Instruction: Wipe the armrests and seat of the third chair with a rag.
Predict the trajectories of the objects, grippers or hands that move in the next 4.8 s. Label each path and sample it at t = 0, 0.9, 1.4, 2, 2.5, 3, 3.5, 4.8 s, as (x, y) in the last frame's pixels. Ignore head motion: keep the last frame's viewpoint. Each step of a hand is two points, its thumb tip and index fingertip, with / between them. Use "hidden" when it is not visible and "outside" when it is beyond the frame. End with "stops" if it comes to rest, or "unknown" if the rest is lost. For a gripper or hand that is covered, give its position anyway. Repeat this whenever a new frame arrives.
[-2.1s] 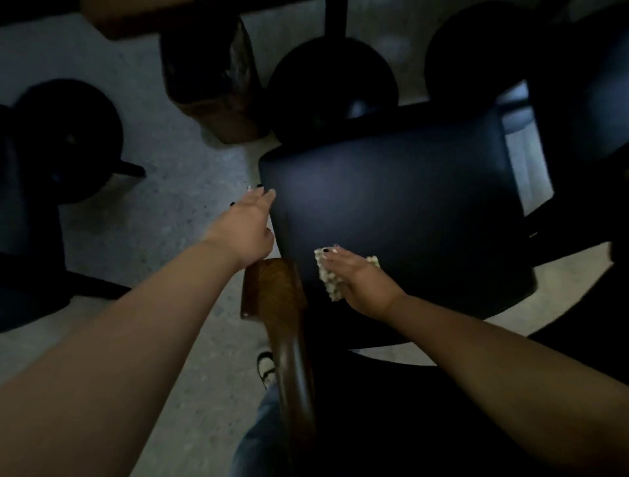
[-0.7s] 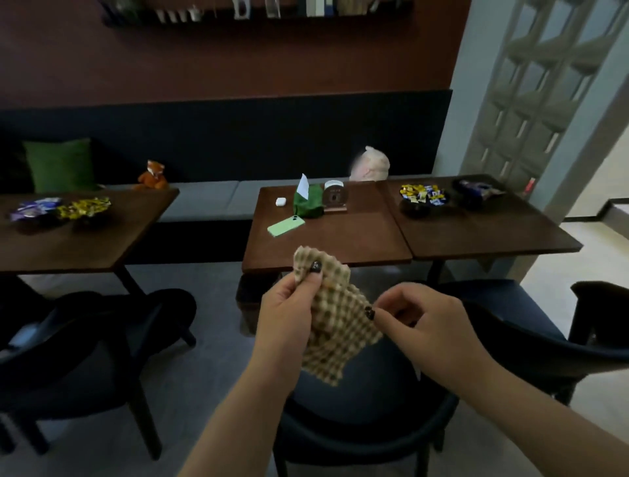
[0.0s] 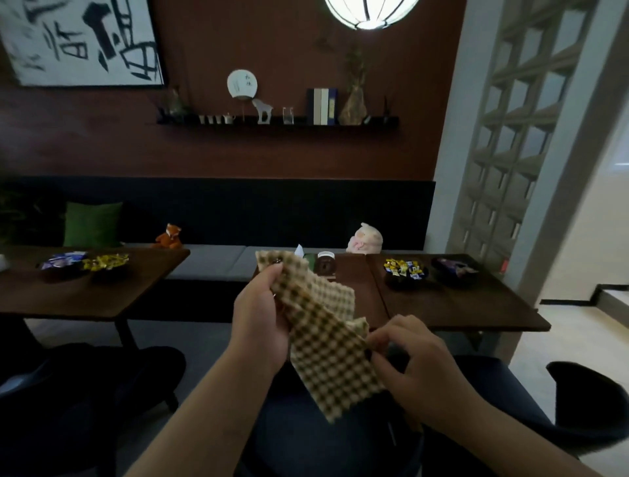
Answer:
checkered rag: (322, 332) (330, 390) (323, 399) (282, 342) (304, 304) (313, 330) (355, 338) (368, 454)
left hand: (284, 268)/(299, 267) (309, 313)/(325, 308) (312, 315)/(340, 318) (272, 260)/(280, 238) (236, 258)/(233, 243) (290, 288)/(294, 285) (339, 325)/(341, 307) (321, 451)/(321, 449)
right hand: (372, 356)/(366, 351) (354, 355)/(325, 327) (315, 320)/(312, 282) (315, 377)/(315, 371) (373, 288)/(368, 288) (342, 285)/(353, 279) (379, 315)/(394, 289) (376, 439)/(376, 445)

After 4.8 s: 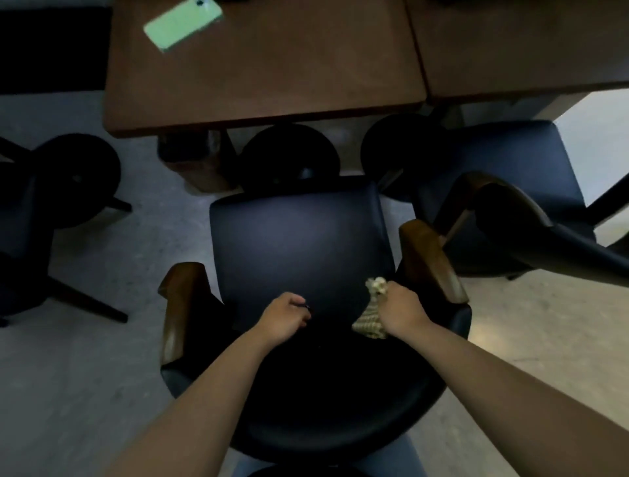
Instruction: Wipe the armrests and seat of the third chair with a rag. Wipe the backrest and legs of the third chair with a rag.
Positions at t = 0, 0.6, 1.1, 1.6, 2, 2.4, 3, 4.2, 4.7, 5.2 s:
checkered rag: (371, 313) (360, 327) (366, 298) (359, 277) (353, 257) (352, 252) (328, 204) hidden hidden hidden
black chair with wooden armrests: (310, 285) (311, 294) (315, 276) (313, 256) (307, 246) (308, 251) (320, 241) stops
left hand: (305, 312)/(304, 304) (315, 332)/(286, 327) (322, 316)/(290, 305) (310, 288)/(282, 279) (305, 271)/(278, 263) (306, 274)/(279, 266) (281, 236)/(289, 236) unknown
right hand: (384, 297)/(383, 297) (380, 315)/(376, 309) (387, 287)/(384, 284) (380, 266)/(378, 265) (372, 244)/(370, 243) (357, 232)/(360, 242) (341, 180)/(329, 175) unknown

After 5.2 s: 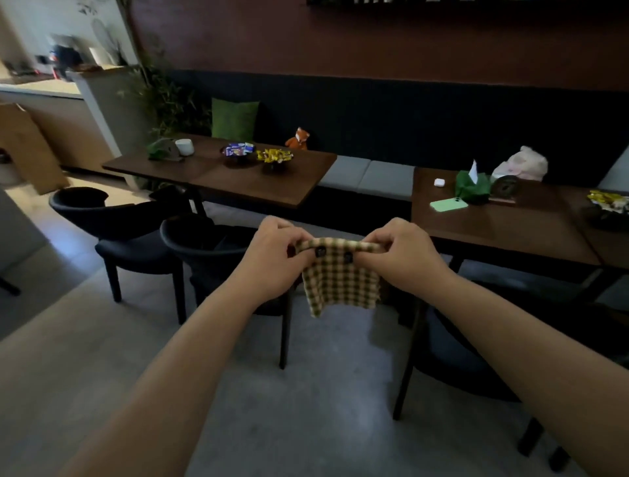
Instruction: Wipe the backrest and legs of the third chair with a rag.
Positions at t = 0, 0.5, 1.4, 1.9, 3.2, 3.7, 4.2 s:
checkered rag: (339, 275) (267, 249) (316, 220) (275, 235) (295, 240) (289, 239) (288, 262)
black chair with wooden armrests: (226, 266) (226, 266) (226, 266) (226, 266) (237, 280) (240, 272) (242, 266)
left hand: (315, 250)/(320, 247) (253, 228)/(250, 225) (282, 204)/(287, 206) (276, 231)/(279, 234) (283, 241)/(292, 250) stops
right hand: (350, 253)/(355, 257) (268, 235)/(280, 227) (323, 214)/(321, 211) (266, 238)/(274, 235) (294, 237)/(294, 243) (287, 240)/(280, 239) (287, 261)/(284, 264)

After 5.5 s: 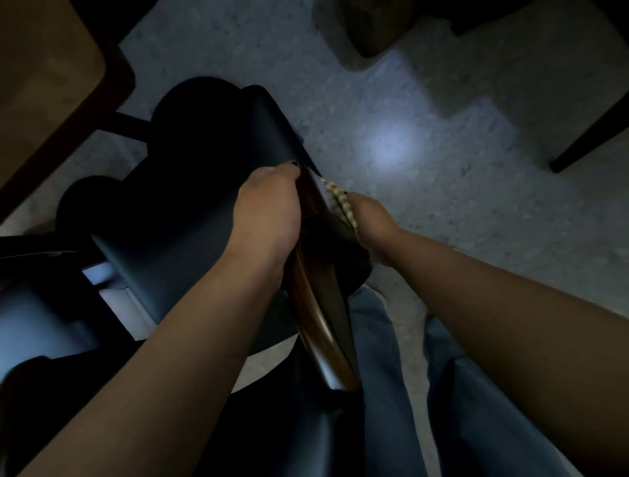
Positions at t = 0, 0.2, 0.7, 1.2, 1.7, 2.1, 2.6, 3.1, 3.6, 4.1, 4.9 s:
checkered rag: (340, 204) (315, 174) (309, 169) (251, 232) (274, 351) (288, 428) outside outside outside outside (3, 394)
left hand: (299, 162)/(313, 177) (282, 158)/(279, 167) (246, 156)/(233, 162) (201, 253)/(225, 231) (198, 300)/(229, 282) outside outside outside outside outside/(37, 449) (33, 472)/(49, 427)
right hand: (347, 199)/(341, 203) (301, 157)/(301, 177) (316, 164)/(311, 186) (246, 216)/(240, 211) (264, 356)/(267, 327) (272, 438)/(290, 400) outside/(254, 457) outside outside outside (4, 380)/outside

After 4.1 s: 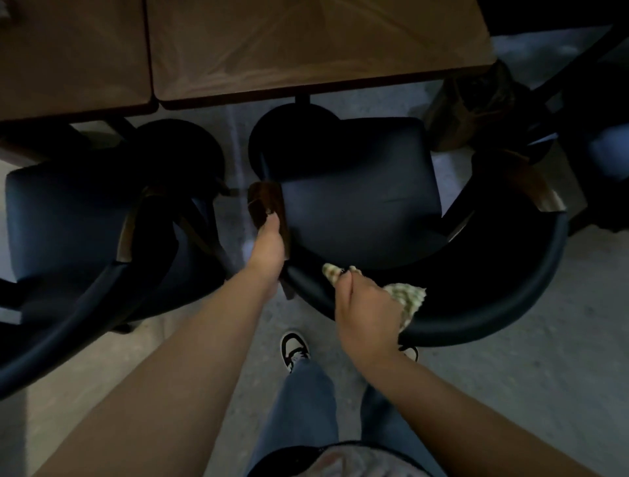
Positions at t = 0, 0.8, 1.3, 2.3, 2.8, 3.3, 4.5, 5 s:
checkered rag: (401, 296) (261, 182) (249, 189) (282, 215) (300, 230) (301, 243) (318, 250) (370, 289)
left hand: (272, 213)/(288, 221) (270, 239)/(272, 222) (244, 232)/(238, 214) (245, 234)/(244, 212) unknown
right hand: (352, 273)/(349, 298) (262, 175)/(257, 181) (237, 182)/(238, 187) unknown

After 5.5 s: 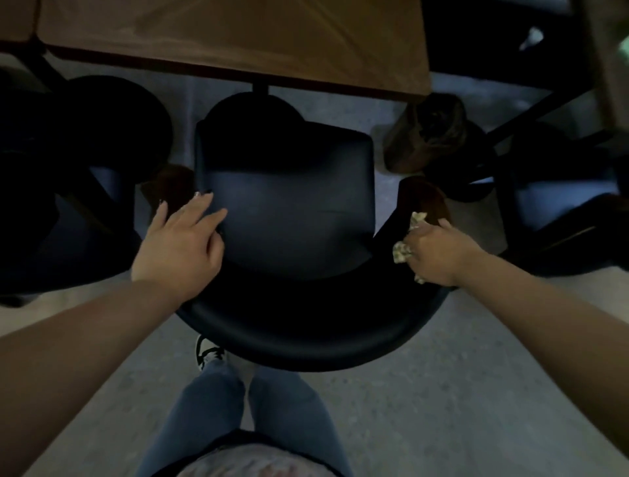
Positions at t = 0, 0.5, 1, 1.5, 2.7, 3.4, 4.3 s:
checkered rag: (407, 250) (395, 253) (257, 276) (215, 262) (287, 282) hidden (226, 245)
left hand: (214, 237)/(219, 210) (216, 251)/(224, 249) (205, 247)/(223, 236) (195, 243)/(218, 210) (209, 258)/(225, 254) (209, 255)/(218, 261) (204, 254)/(215, 239)
right hand: (412, 255)/(409, 244) (385, 272)/(387, 277) (228, 273)/(229, 287) (219, 258)/(219, 268) (301, 293)/(280, 284) (376, 245)/(383, 249) (231, 249)/(218, 253)

